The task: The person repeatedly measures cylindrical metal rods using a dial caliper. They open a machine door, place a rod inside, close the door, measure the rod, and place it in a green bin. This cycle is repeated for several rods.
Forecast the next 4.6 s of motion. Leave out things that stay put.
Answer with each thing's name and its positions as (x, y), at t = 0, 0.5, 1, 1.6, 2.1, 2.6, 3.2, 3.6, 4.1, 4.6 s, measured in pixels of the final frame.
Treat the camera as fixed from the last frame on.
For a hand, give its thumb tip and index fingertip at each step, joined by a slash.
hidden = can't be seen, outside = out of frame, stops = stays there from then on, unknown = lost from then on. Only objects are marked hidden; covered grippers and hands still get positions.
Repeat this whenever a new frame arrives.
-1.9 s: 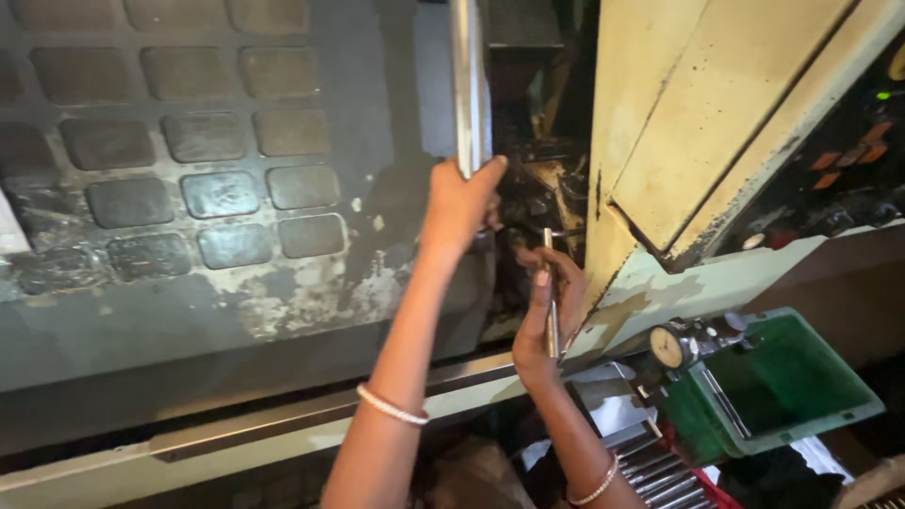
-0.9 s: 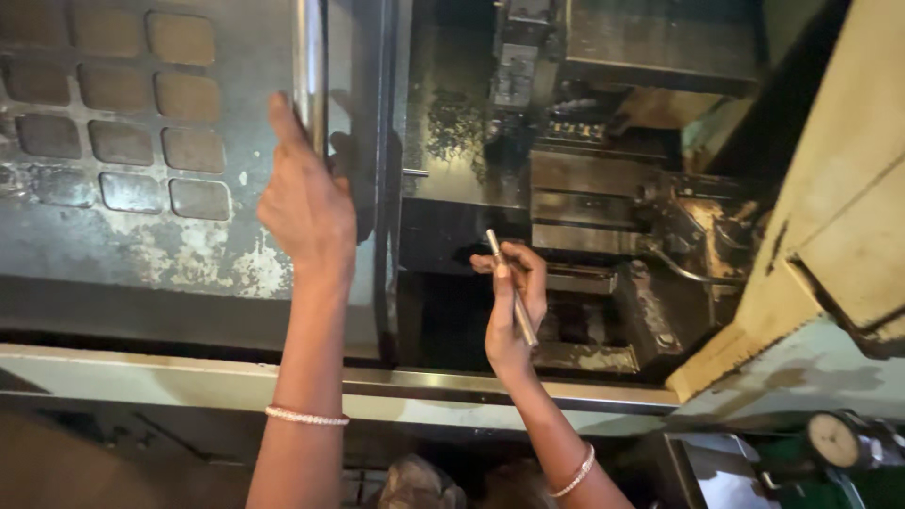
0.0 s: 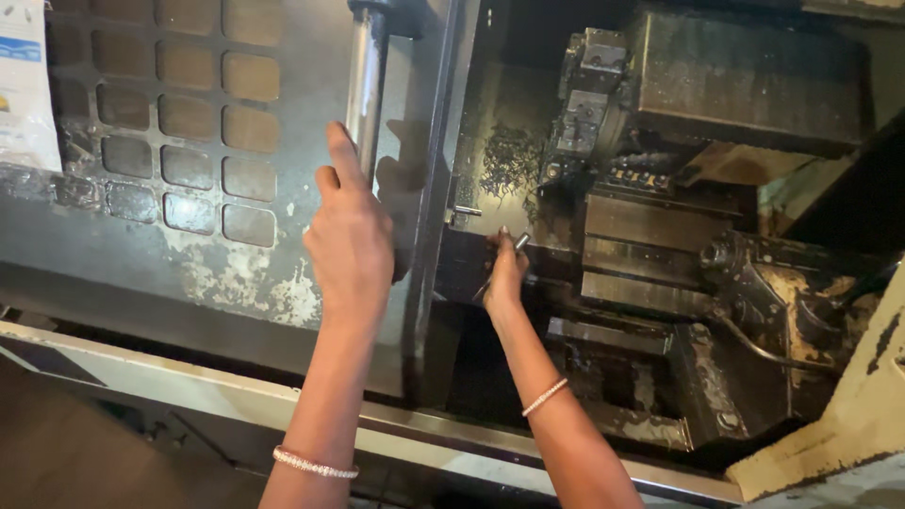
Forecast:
sliding machine door with handle: (219, 187) (228, 199) (217, 200) (220, 199) (220, 201) (214, 206) (223, 203) (226, 202) (215, 201) (214, 208)
steel rod: (502, 266) (482, 253) (478, 247) (474, 239) (472, 218) (475, 218) (479, 218) (479, 218) (480, 219) (487, 220)
steel rod: (467, 212) (467, 212) (484, 219) (488, 224) (492, 226) (500, 241) (504, 240) (506, 232) (507, 235) (474, 305)
left hand: (368, 208)/(326, 129) (349, 215)/(312, 155) (349, 217)/(309, 159) (351, 219)/(307, 161) (354, 220)/(307, 164) (352, 224)/(306, 160) (353, 224)/(309, 159) (355, 223)/(312, 159) (357, 222)/(315, 162) (373, 204)/(333, 187)
right hand: (505, 224)/(492, 232) (489, 204)/(474, 212) (523, 193)/(500, 191) (514, 192)/(486, 199) (482, 198)/(490, 209) (489, 210)/(493, 207) (491, 211)/(493, 207) (493, 209)/(497, 204) (493, 210)/(498, 206) (470, 255)/(467, 261)

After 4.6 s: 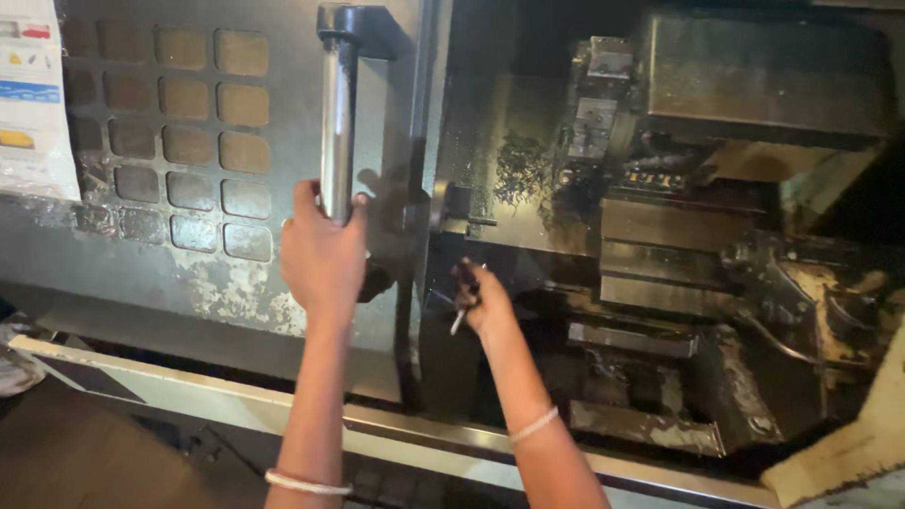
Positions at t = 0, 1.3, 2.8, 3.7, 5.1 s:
sliding machine door with handle: (219, 205) (436, 264) outside outside outside
steel rod: (467, 301) (707, 456) outside outside outside
left hand: (360, 202)/(323, 187) (600, 259)/(574, 243) outside outside outside
right hand: (467, 255)/(464, 261) (714, 392)/(706, 386) outside outside outside

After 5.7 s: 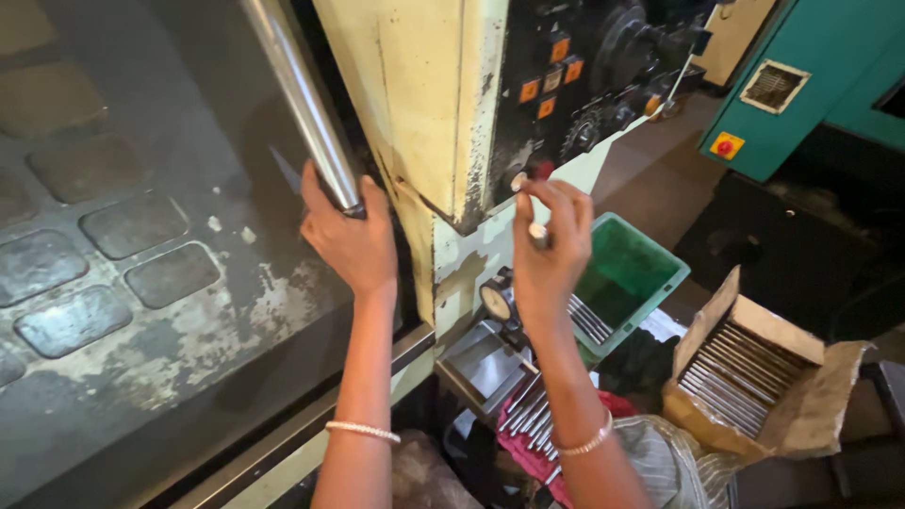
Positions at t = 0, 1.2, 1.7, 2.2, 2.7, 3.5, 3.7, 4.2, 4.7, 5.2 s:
steel rod: (539, 236) (490, 367) (487, 365) (489, 365) (489, 358) (488, 373) (488, 368) (495, 353) (492, 350) (490, 344)
left hand: (371, 183)/(315, 164) (372, 228)/(327, 209) (373, 227)/(328, 207) (375, 233)/(330, 209) (384, 229)/(331, 212) (373, 234)/(327, 212) stops
right hand: (522, 196)/(529, 186) (473, 374)/(477, 362) (469, 378)/(473, 369) (471, 380)/(476, 373) (475, 377)/(481, 362) (468, 381)/(473, 375) (472, 380)/(476, 371) (476, 368)/(480, 361) (475, 364)/(478, 357) (476, 355)/(477, 349)

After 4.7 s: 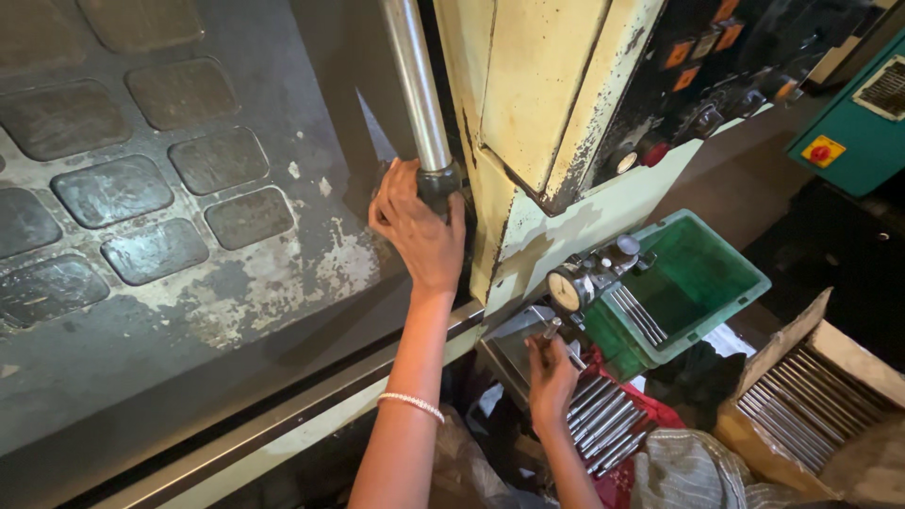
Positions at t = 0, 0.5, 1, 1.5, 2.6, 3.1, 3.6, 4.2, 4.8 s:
steel rod: (552, 332) (550, 326) (550, 325) (550, 324) (560, 353) (542, 342) (556, 341) (515, 346) (495, 359)
flat metal snap gauge: hidden hidden hidden hidden (554, 360) (499, 367) (468, 394) (490, 376) (475, 387)
left hand: (454, 195)/(413, 165) (453, 193)/(413, 163) (453, 194)/(416, 163) (452, 196)/(414, 164) (458, 249)/(408, 217) (472, 354)/(477, 340) (435, 346)/(458, 346) (475, 353)/(485, 367) (468, 356)/(476, 368)
right hand: (531, 344)/(535, 337) (533, 335)/(536, 329) (534, 332)/(538, 325) (533, 332)/(537, 330) (554, 366)/(562, 354) (516, 354)/(512, 356) (523, 351)/(515, 353) (538, 352)/(523, 355) (519, 374)/(512, 379)

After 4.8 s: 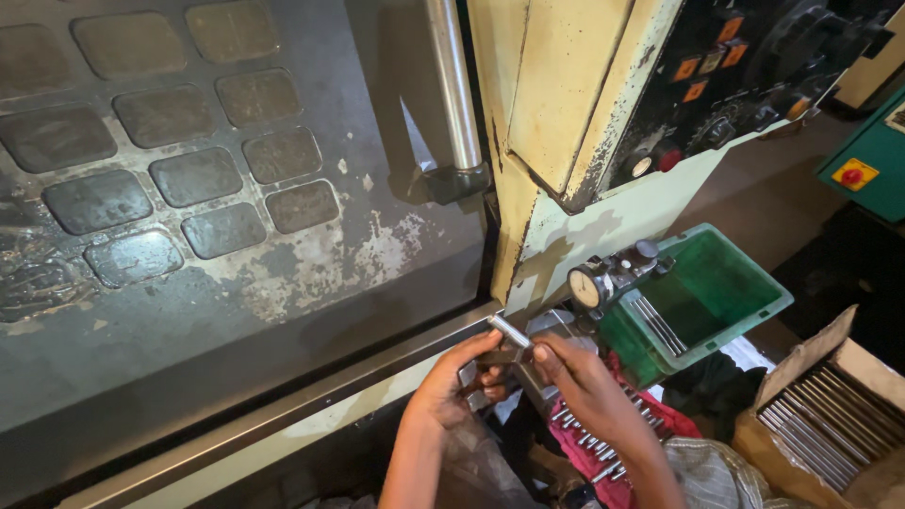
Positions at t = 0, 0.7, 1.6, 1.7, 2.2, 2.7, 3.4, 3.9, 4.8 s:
steel rod: (516, 336) (522, 352) (521, 371) (520, 370) (523, 357) (490, 375) (579, 322) (545, 320) (513, 348)
flat metal snap gauge: (496, 362) (503, 366) (496, 372) (495, 371) (500, 365) (482, 338) (453, 364) (501, 354) (492, 366)
left hand: (491, 333)/(498, 345) (497, 344)/(508, 348) (502, 346)/(507, 359) (502, 346)/(507, 357) (498, 343)/(504, 351) (472, 313)/(493, 320) (435, 314)/(452, 327) (488, 328)/(501, 349) (493, 334)/(501, 349)
right hand: (537, 350)/(531, 356) (541, 371)/(523, 359) (505, 394)/(496, 388) (501, 385)/(511, 389) (511, 386)/(504, 382) (487, 400)/(489, 356) (560, 335)/(553, 331) (561, 330)/(547, 316) (526, 364)/(524, 380)

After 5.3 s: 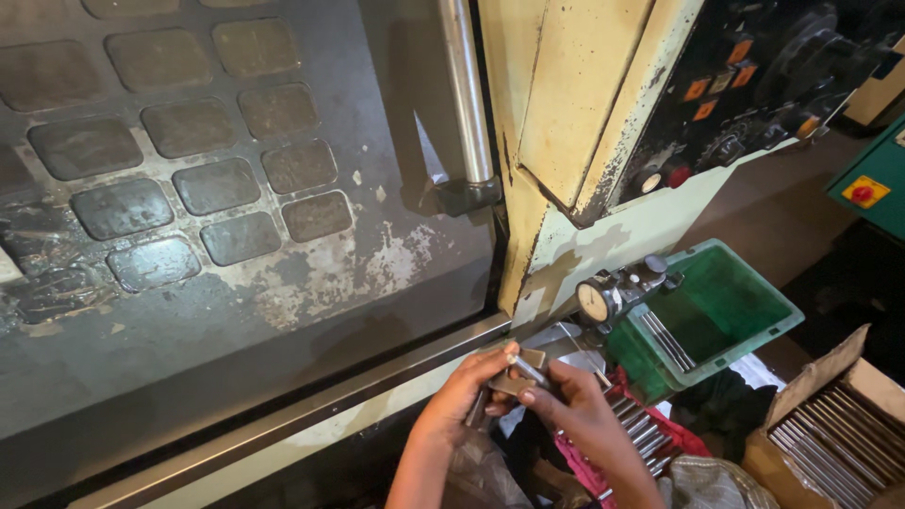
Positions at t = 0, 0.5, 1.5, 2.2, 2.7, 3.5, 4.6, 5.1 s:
steel rod: (530, 372) (581, 351) (496, 386) (608, 371) (614, 342) (663, 329) hidden hidden
flat metal snap gauge: (509, 378) (505, 363) (479, 372) (569, 372) (567, 373) (612, 379) hidden hidden
left hand: (507, 345)/(509, 375) (495, 337)/(503, 366) (455, 332)/(478, 343) (557, 347)/(562, 349) (554, 356)/(556, 352) (602, 367)/(607, 363) (642, 445)/(643, 430) (611, 469)/(618, 431)
right hand: (523, 396)/(517, 378) (557, 369)/(548, 360) (499, 406)/(500, 369) (594, 377)/(600, 377) (605, 346)/(615, 341) (655, 331)/(648, 323) (679, 419)/(681, 415) (645, 418)/(664, 412)

